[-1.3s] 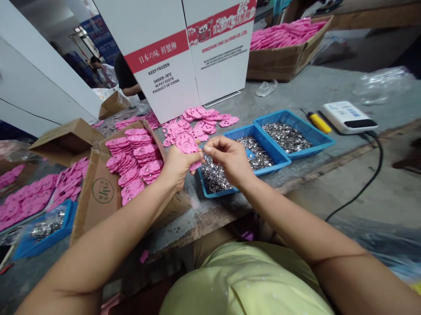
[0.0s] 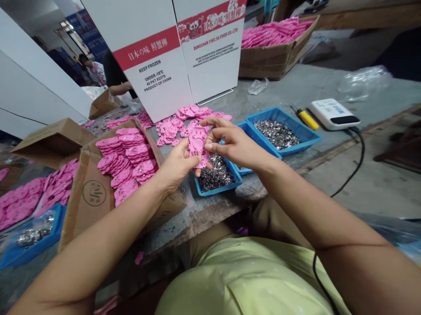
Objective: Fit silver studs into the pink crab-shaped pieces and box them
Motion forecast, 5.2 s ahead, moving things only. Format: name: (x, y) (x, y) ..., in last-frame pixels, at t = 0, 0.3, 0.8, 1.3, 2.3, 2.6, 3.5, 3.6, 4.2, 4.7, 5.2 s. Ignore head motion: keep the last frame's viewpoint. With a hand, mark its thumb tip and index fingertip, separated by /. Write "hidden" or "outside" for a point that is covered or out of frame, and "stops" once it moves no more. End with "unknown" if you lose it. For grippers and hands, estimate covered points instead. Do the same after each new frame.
left hand: (209, 163)/(206, 140) (210, 161)/(208, 141) (207, 160)/(207, 145) (210, 162)/(207, 146) (200, 158)/(197, 146) (206, 150)/(198, 143) (205, 150)/(198, 143) (205, 150)/(199, 144) (204, 150)/(199, 144) (195, 147)/(196, 141) (197, 152)/(198, 135)

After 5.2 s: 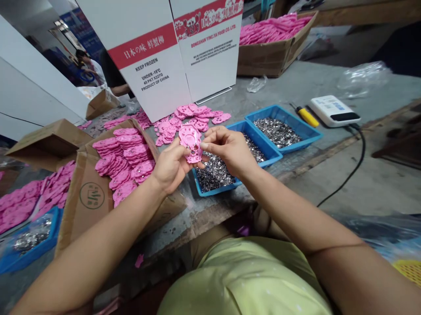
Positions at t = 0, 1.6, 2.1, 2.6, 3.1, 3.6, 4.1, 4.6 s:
left hand: (196, 152)/(197, 135) (201, 151)/(193, 139) (200, 150)/(192, 142) (199, 150)/(193, 142) (186, 135)/(193, 131) (195, 149)/(188, 114) (198, 152)/(192, 115) (200, 153)/(192, 117)
right hand: (197, 146)/(206, 147) (270, 116)/(267, 113) (278, 134)/(272, 132) (247, 130)/(254, 130) (200, 140)/(210, 142) (199, 142)/(206, 145) stops

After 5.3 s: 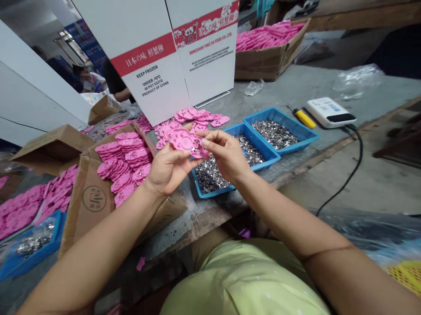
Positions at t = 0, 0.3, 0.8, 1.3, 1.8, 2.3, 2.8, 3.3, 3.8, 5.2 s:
pink crab-shaped piece: (188, 144) (182, 145) (144, 128) (120, 142) (120, 138) (120, 138) (120, 138) hidden hidden hidden
pink crab-shaped piece: hidden hidden (175, 149) (175, 149) (175, 149) (173, 147) (172, 142) (178, 137) (179, 150) (180, 146)
left hand: (195, 152)/(192, 127) (194, 152)/(188, 135) (163, 132)/(156, 120) (127, 155)/(130, 148) (130, 154)/(129, 150) (158, 135)/(157, 129) (174, 135)/(165, 127) (177, 133)/(181, 128) (179, 146)/(184, 140) (203, 152)/(186, 145)
right hand: (198, 142)/(206, 142) (205, 144)/(212, 143) (206, 177)/(210, 179) (206, 176)/(210, 179) (206, 174)/(209, 177) (177, 151)/(177, 148) (173, 145)/(175, 144) (188, 134)/(185, 134) (201, 166)/(200, 169) (196, 155)/(196, 158)

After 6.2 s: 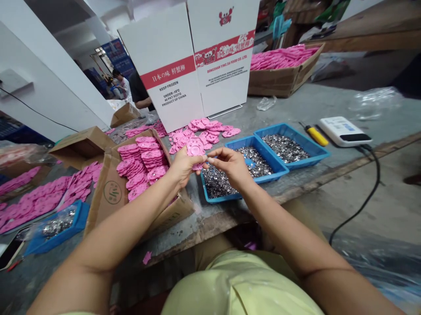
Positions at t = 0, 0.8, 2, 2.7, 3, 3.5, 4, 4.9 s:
pink crab-shaped piece: (195, 151) (200, 148) (205, 146) (203, 149) (203, 147) (206, 150) stops
left hand: (210, 159)/(199, 151) (214, 160)/(201, 148) (211, 149)/(209, 131) (215, 163)/(204, 139) (216, 162)/(204, 138) (220, 165)/(207, 141) stops
right hand: (205, 159)/(210, 157) (208, 160)/(208, 156) (219, 149)/(225, 157) (213, 153)/(217, 158) (219, 152)/(221, 158) (214, 154)/(217, 157) (215, 154)/(218, 158) (212, 151)/(215, 159)

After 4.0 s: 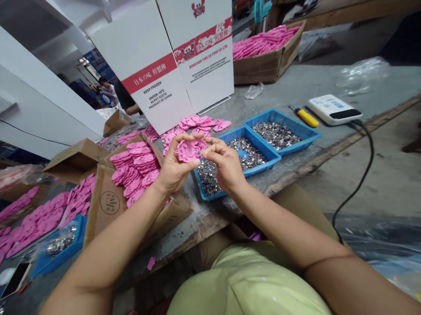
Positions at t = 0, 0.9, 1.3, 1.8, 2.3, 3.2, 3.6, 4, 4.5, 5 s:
left hand: (205, 165)/(191, 142) (207, 163)/(192, 142) (204, 160)/(194, 136) (193, 159)/(188, 134) (193, 160)/(186, 135) (193, 160)/(191, 140) (190, 155)/(192, 141) stops
right hand: (202, 153)/(205, 157) (198, 151)/(203, 158) (197, 151)/(206, 155) (237, 147)/(235, 147) (239, 149)/(238, 150) (239, 158)/(236, 158) (239, 152)/(237, 153) (240, 150)/(232, 149) (239, 153)/(234, 153) (240, 152)/(231, 150)

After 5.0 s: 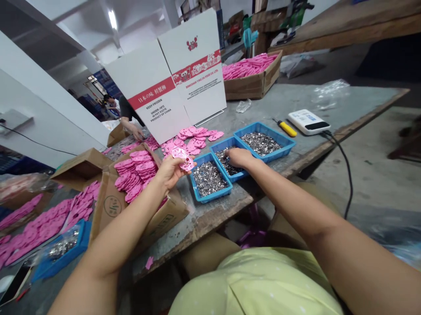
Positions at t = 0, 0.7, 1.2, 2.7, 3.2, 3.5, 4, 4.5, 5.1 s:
pink crab-shaped piece: (183, 158) (184, 161) (184, 161) (224, 183) (228, 185) stops
left hand: (187, 162)/(186, 153) (188, 162)/(188, 155) (188, 161)/(187, 155) (241, 185)/(231, 180) (251, 187)/(237, 185) (255, 186)/(240, 186) (252, 189)/(238, 183) (251, 190)/(238, 185) (249, 191)/(236, 186)
right hand: (231, 160)/(225, 158) (233, 159)/(231, 159) (232, 159)/(230, 158) (239, 176)/(246, 175) (243, 186)/(247, 187) (245, 188)/(248, 190) (248, 188)/(251, 191) (247, 189)/(249, 192) (248, 190)/(248, 193)

